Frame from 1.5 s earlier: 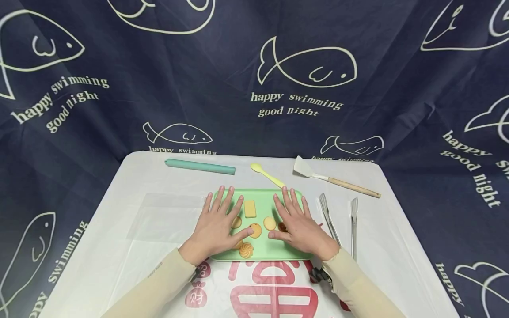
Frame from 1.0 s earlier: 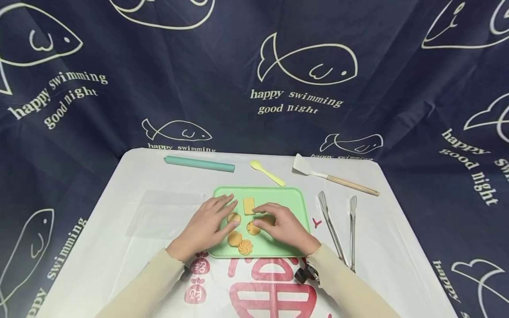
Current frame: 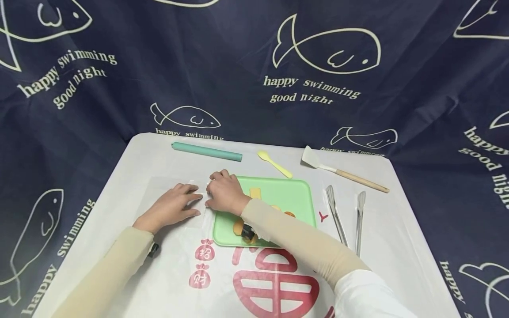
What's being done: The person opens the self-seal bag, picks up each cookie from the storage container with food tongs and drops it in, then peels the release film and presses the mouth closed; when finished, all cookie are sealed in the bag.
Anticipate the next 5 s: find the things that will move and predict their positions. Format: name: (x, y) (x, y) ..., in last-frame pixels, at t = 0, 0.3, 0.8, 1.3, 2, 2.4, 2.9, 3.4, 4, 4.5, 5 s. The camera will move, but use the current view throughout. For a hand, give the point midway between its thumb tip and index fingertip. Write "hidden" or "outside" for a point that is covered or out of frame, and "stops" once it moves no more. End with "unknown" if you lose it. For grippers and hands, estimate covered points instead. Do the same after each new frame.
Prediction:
metal food tongs: (348, 223) (348, 223) (348, 223) (348, 223) (348, 223) (348, 223) (348, 223) (353, 220) (355, 218) (331, 216) (317, 228)
left hand: (204, 206) (206, 206) (204, 203) (199, 205) (192, 198) (193, 200) (192, 200) (193, 198) stops
right hand: (211, 199) (215, 206) (213, 207) (213, 207) (214, 207) (242, 186) (362, 221) (369, 231) (367, 226) (345, 224) (328, 234)

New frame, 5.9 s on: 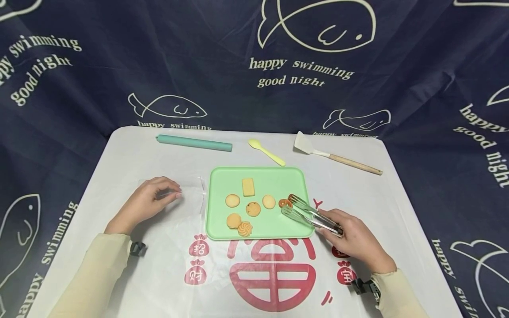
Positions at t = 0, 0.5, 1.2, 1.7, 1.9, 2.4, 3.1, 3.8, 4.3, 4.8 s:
metal food tongs: (311, 216) (310, 215) (313, 211) (307, 222) (306, 223) (307, 221) (288, 209) (221, 195) (201, 197) (200, 198)
brown pretzel-shaped cookie: (285, 205) (286, 205) (281, 215) (281, 215) (281, 215) (281, 214) (262, 203) (197, 198) (182, 199) (181, 206)
right hand: (324, 222) (324, 220) (326, 219) (321, 229) (319, 229) (319, 228) (301, 214) (237, 199) (216, 198) (218, 199)

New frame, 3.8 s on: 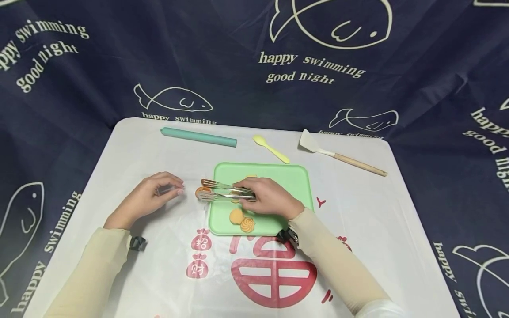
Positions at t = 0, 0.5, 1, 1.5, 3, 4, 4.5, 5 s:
metal food tongs: (226, 191) (206, 192) (205, 193) (267, 192) (305, 199) (298, 198) stops
brown pretzel-shaped cookie: (202, 193) (186, 194) (184, 198) stops
right hand: (241, 195) (221, 194) (223, 195) (280, 199) (318, 203) (309, 203) stops

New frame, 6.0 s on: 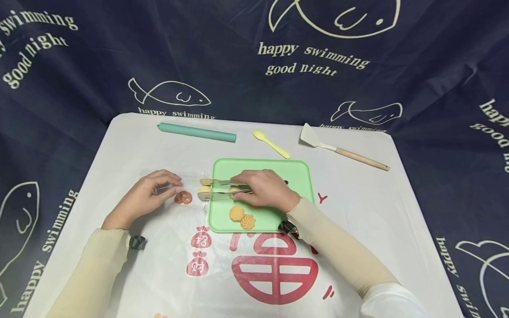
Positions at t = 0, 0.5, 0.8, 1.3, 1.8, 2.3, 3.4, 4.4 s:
metal food tongs: (226, 189) (208, 186) (205, 186) (235, 182) (281, 182) (272, 179) (275, 182) (278, 183)
pale plain round cookie: (204, 190) (189, 188) (187, 189) (195, 192) stops
right hand: (236, 190) (220, 186) (218, 187) (246, 187) (292, 187) (282, 184) (286, 186) (289, 188)

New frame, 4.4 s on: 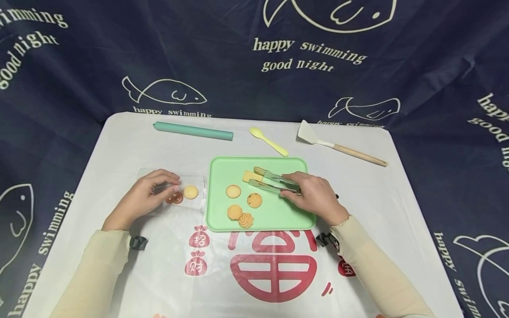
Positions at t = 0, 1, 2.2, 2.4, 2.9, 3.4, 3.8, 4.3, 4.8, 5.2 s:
metal food tongs: (275, 181) (254, 185) (198, 187) (207, 187) (265, 192) (279, 196) (288, 189) (287, 187) (287, 188) (281, 189)
rectangular yellow cookie: (252, 178) (228, 183) (178, 191) stops
round chocolate chip cookie: (254, 201) (254, 201) (254, 201) (254, 201) (254, 201) (255, 198) (259, 191) (260, 186) stops
right hand: (286, 186) (265, 189) (211, 188) (221, 188) (276, 195) (290, 200) (299, 195) (298, 193) (297, 193) (292, 193)

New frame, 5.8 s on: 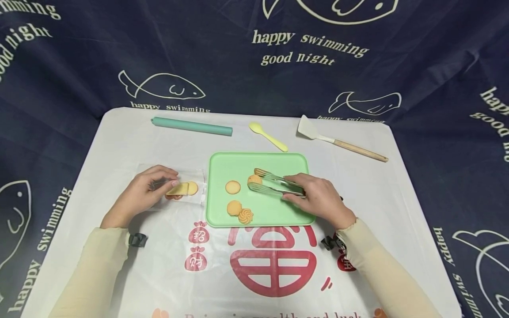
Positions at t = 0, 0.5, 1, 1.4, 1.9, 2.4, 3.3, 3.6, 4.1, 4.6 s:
metal food tongs: (278, 184) (236, 186) (204, 186) (201, 186) (233, 181) (258, 185) (263, 179) (261, 179) (259, 180) (257, 180)
round chocolate chip cookie: (254, 182) (214, 186) (184, 187) (181, 188) stops
right hand: (288, 189) (249, 189) (217, 187) (213, 187) (244, 184) (269, 188) (273, 183) (271, 181) (269, 182) (267, 183)

